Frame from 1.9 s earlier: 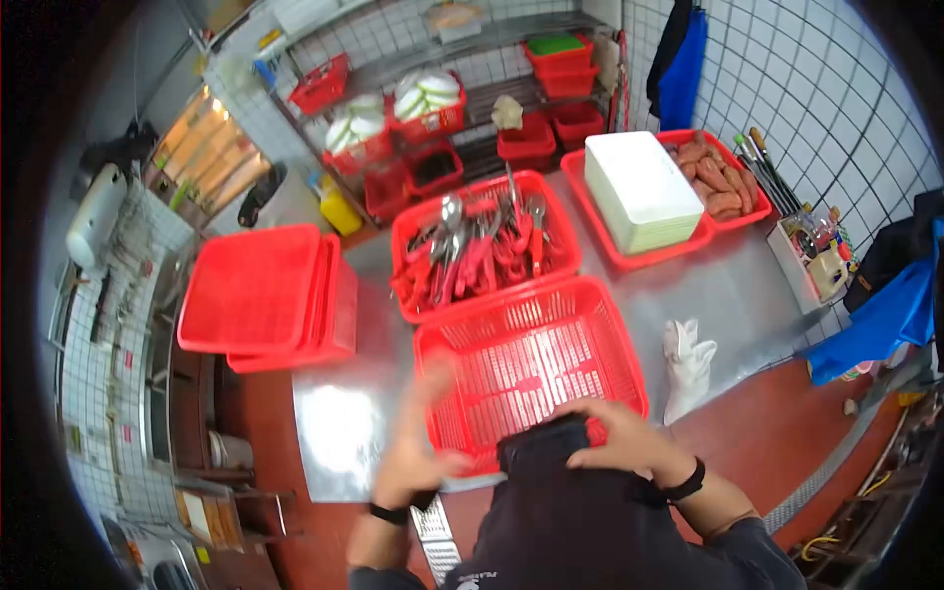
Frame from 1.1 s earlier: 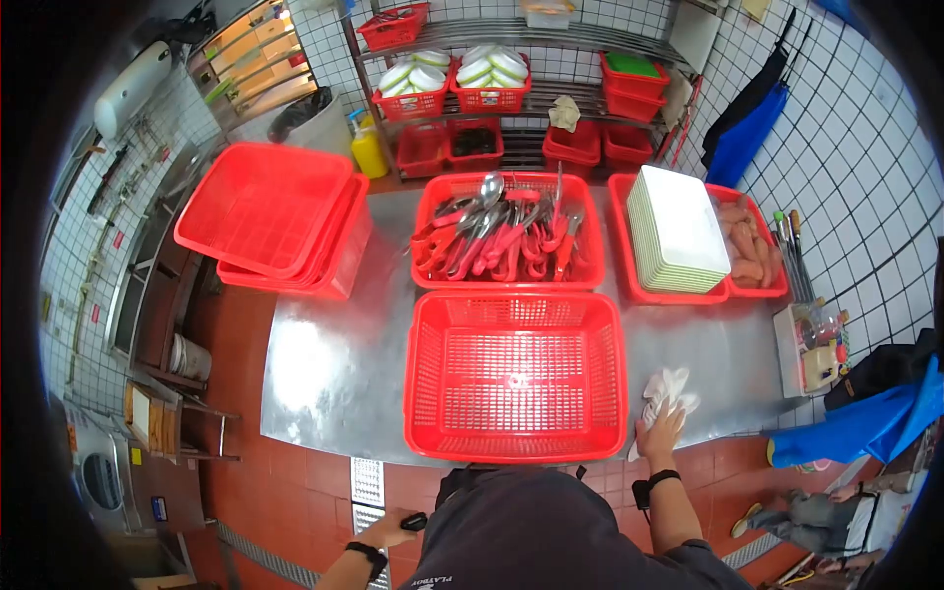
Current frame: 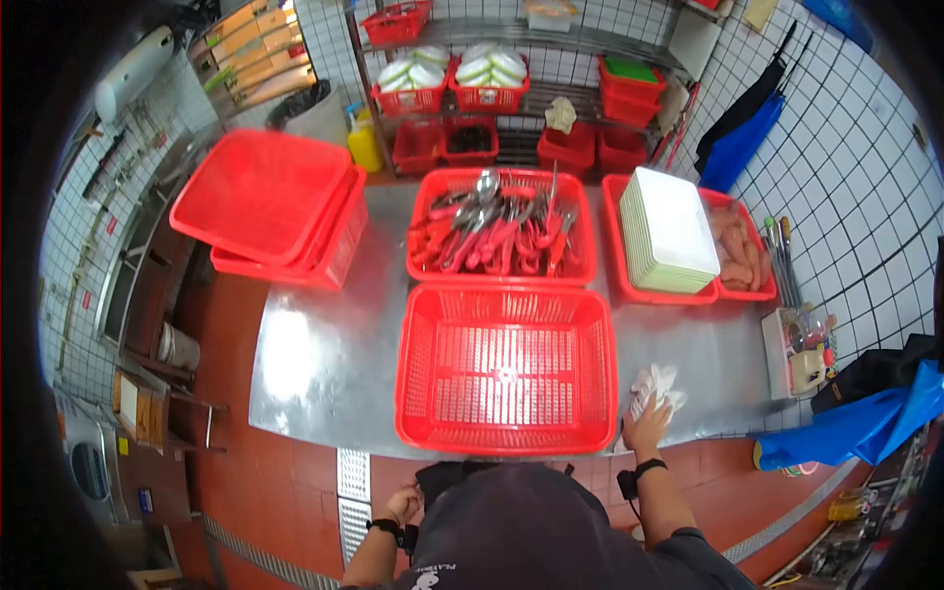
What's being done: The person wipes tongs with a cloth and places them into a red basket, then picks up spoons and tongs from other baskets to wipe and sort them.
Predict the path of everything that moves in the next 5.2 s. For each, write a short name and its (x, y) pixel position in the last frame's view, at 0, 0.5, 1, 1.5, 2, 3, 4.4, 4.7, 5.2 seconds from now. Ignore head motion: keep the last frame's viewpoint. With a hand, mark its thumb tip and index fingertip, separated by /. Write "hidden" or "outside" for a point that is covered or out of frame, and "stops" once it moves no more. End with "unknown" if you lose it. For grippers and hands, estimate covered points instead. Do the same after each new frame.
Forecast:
white cloth: (653, 392) (659, 392) (665, 392) (674, 385) (675, 387) (657, 400) (666, 378) (547, 433) (697, 402)
red-handled steel tongs: hidden hidden hidden hidden (534, 235) (284, 397) (401, 393) (545, 376) (495, 423)
left hand: (420, 491)/(426, 480) (426, 482)/(427, 477) (393, 472)/(396, 467) (434, 262)/(431, 253) (556, 269)/(539, 265) (313, 429)/(319, 438) (414, 451)/(412, 451) (528, 471)/(532, 453) (464, 468)/(465, 456)

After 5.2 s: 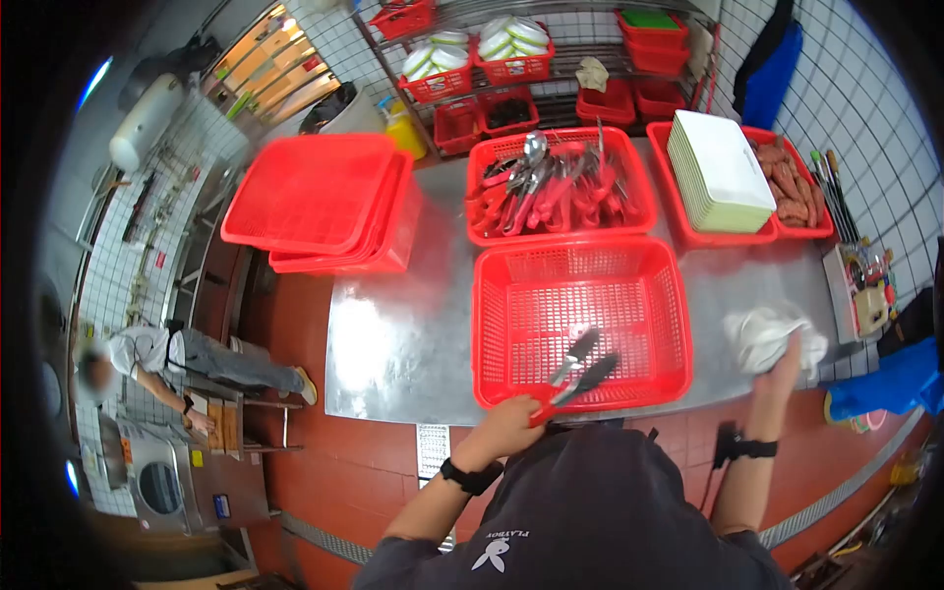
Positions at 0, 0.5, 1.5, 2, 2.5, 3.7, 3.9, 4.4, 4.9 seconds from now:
white cloth: (770, 339) (722, 357) (722, 354) (718, 382) (706, 374) (732, 326) (728, 326) (724, 334) (637, 351)
red-handled steel tongs: (572, 381) (502, 324) (524, 334) stops
red-handled steel tongs: hidden hidden hidden hidden hidden (596, 153) (574, 130) (419, 371) (642, 338)
left hand: (544, 427)/(544, 415) (514, 370)/(499, 371) (518, 389)/(517, 390) (523, 389)/(521, 389) (572, 270)/(566, 261) (617, 152)/(602, 143) (570, 140)/(553, 138) (471, 406)/(471, 423) (614, 412)/(612, 398)
right hand: (795, 321)/(780, 306) (690, 378)/(723, 374) (691, 381)/(724, 376) (679, 418)/(706, 399) (687, 414)/(709, 403) (743, 336)/(765, 323) (741, 339)/(760, 329) (736, 349)/(748, 338) (657, 328)/(634, 321)

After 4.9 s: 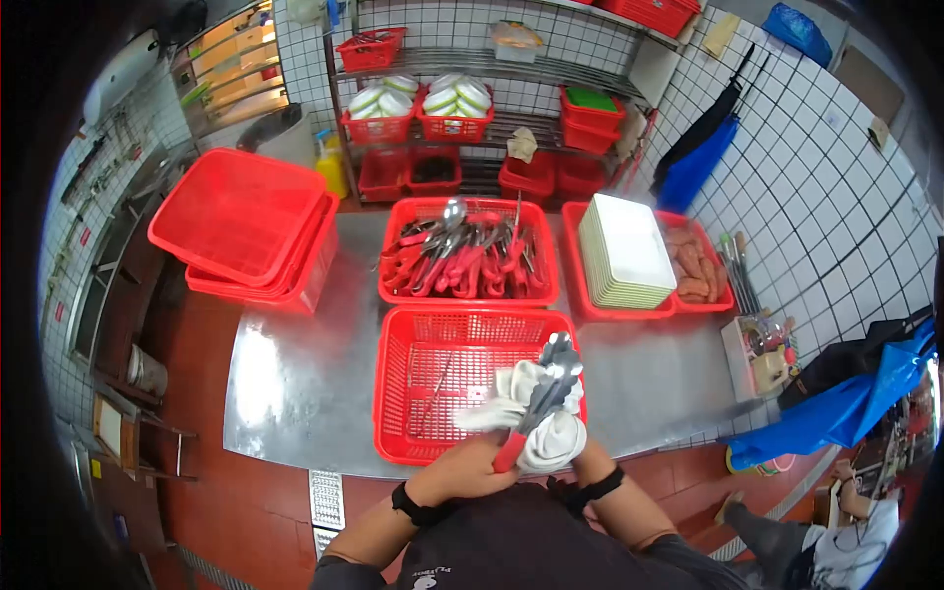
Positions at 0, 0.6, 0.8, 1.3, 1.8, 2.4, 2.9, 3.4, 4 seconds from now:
white cloth: (534, 413) (625, 366) (648, 380) (622, 386) (607, 449) (607, 436) (596, 424) stops
red-handled steel tongs: (538, 401) (539, 425) (471, 415) (526, 408) (442, 403) (426, 392) stops
red-handled steel tongs: hidden hidden hidden hidden hidden hidden hidden (476, 254) (411, 279)
left hand: (514, 467)/(510, 454) (493, 473)/(495, 460) (467, 475)/(468, 461) (485, 456)/(480, 446) (439, 431)/(428, 436) (437, 444)/(431, 436) (442, 376)/(438, 370) (469, 272)/(455, 264) (422, 273)/(409, 275)
right hand: (553, 393)/(531, 386) (659, 354)/(639, 343) (636, 366)/(643, 348) (656, 362)/(634, 353) (613, 426)/(604, 422) (608, 431)/(611, 420) (596, 426)/(612, 420) stops

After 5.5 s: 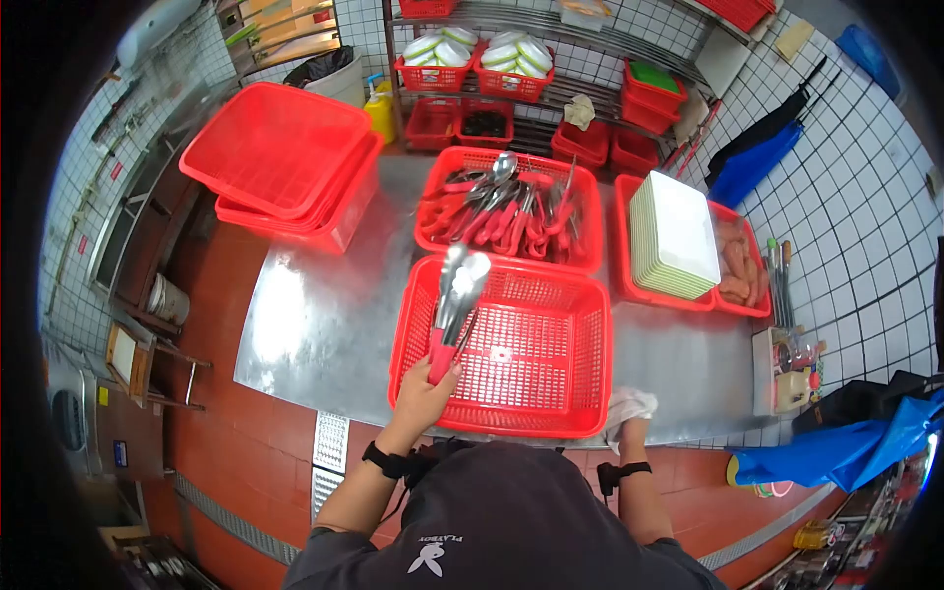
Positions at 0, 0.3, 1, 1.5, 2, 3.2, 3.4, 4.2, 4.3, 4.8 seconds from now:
white cloth: (628, 409) (642, 360) (598, 391) (622, 379) (634, 433) (628, 388) (624, 396) (599, 389) (498, 407) (559, 405)
red-handled steel tongs: (454, 313) (496, 322) (511, 385) (553, 410) (453, 360) (455, 343) stops
red-handled steel tongs: hidden hidden hidden hidden hidden (442, 194) (445, 192) (443, 383) (506, 437) (531, 431)
left hand: (455, 368)/(454, 366) (479, 378)/(474, 374) (472, 440)/(462, 439) (497, 451)/(494, 445) (451, 401)/(440, 398) (468, 208)/(462, 178) (463, 207)/(462, 180) (432, 426)/(429, 397) (475, 470)/(483, 443) (475, 475)/(484, 448)
right hand: (632, 397)/(628, 388) (664, 369)/(651, 346) (608, 388)/(602, 373) (642, 364)/(631, 356) (648, 418)/(645, 411) (622, 383)/(632, 383) (614, 395)/(629, 390) (595, 398)/(595, 381) (498, 425)/(502, 401) (549, 411)/(564, 400)

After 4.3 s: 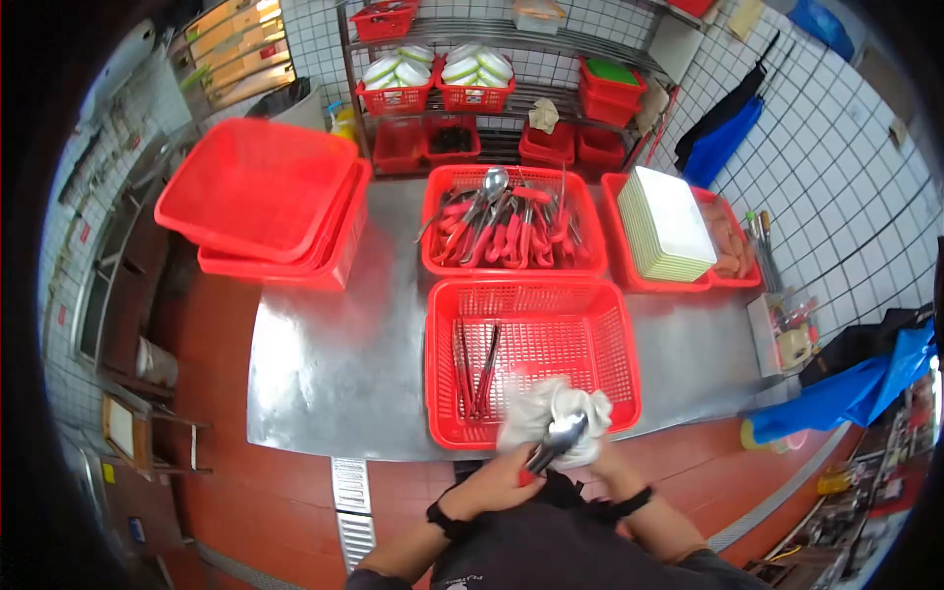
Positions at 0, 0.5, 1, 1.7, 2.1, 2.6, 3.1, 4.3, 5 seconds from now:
white cloth: (555, 417) (615, 403) (650, 438) (707, 402) (676, 388) (650, 397) (643, 383) (643, 385) (657, 389)
red-handled steel tongs: (552, 445) (578, 435) (610, 399) (516, 388) (493, 375) stops
pink-handled steel tongs: hidden hidden hidden hidden hidden hidden (516, 207) (470, 224) (473, 296)
left hand: (543, 484)/(542, 456) (548, 488)/(548, 461) (637, 467)/(615, 435) (554, 432)/(523, 401) (509, 404)/(484, 373) (504, 379)/(483, 357) (528, 232)/(515, 218) (460, 272)/(459, 249) (488, 350)/(476, 336)
right hand: (559, 435)/(557, 411) (606, 411)/(618, 397) (644, 444)/(644, 422) (720, 390)/(712, 378) (685, 374)/(678, 364) (647, 395)/(650, 392) (643, 386)/(658, 380) (641, 391)/(656, 378) (659, 372)/(655, 370)

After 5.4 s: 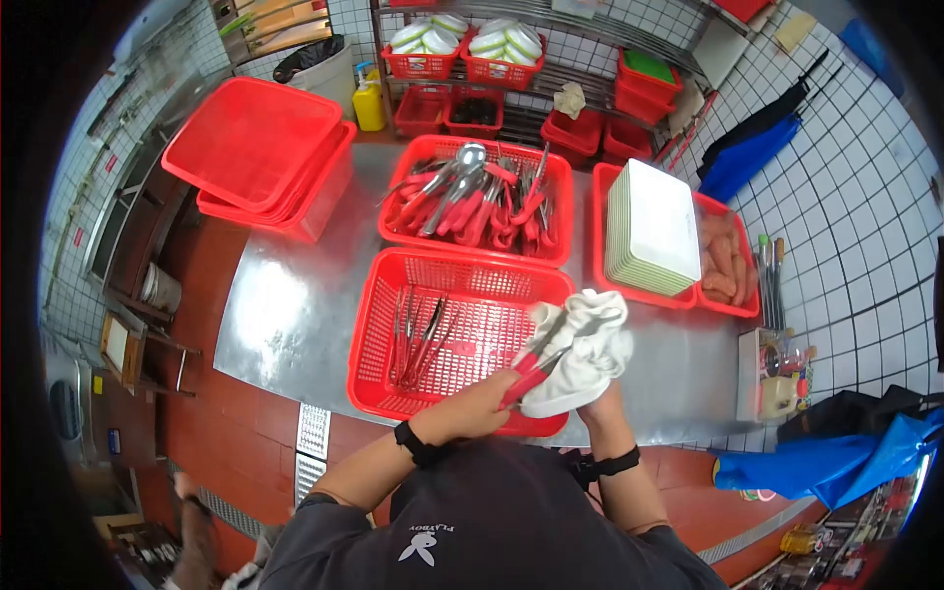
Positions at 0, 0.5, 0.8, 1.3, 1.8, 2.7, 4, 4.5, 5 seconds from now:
white cloth: (581, 351) (658, 341) (565, 379) (626, 354) (616, 372) (609, 358) (598, 398) stops
pink-handled steel tongs: (537, 358) (516, 377) (557, 384) (586, 394) (539, 362) (567, 419) (445, 345) (465, 362) (469, 360)
left hand: (506, 410)/(523, 383) (459, 428)/(477, 406) (493, 432)/(516, 410) (513, 426)/(528, 406) (492, 417)/(502, 394) (486, 451)/(511, 426) (433, 381)/(425, 369) (432, 384)/(427, 366) (438, 382)/(431, 353)
right hand: (565, 365)/(575, 331) (682, 348)/(679, 328) (579, 373)/(577, 353) (604, 368)/(633, 351) (583, 393)/(595, 353) (595, 386)/(605, 353) (586, 417)/(602, 392) stops

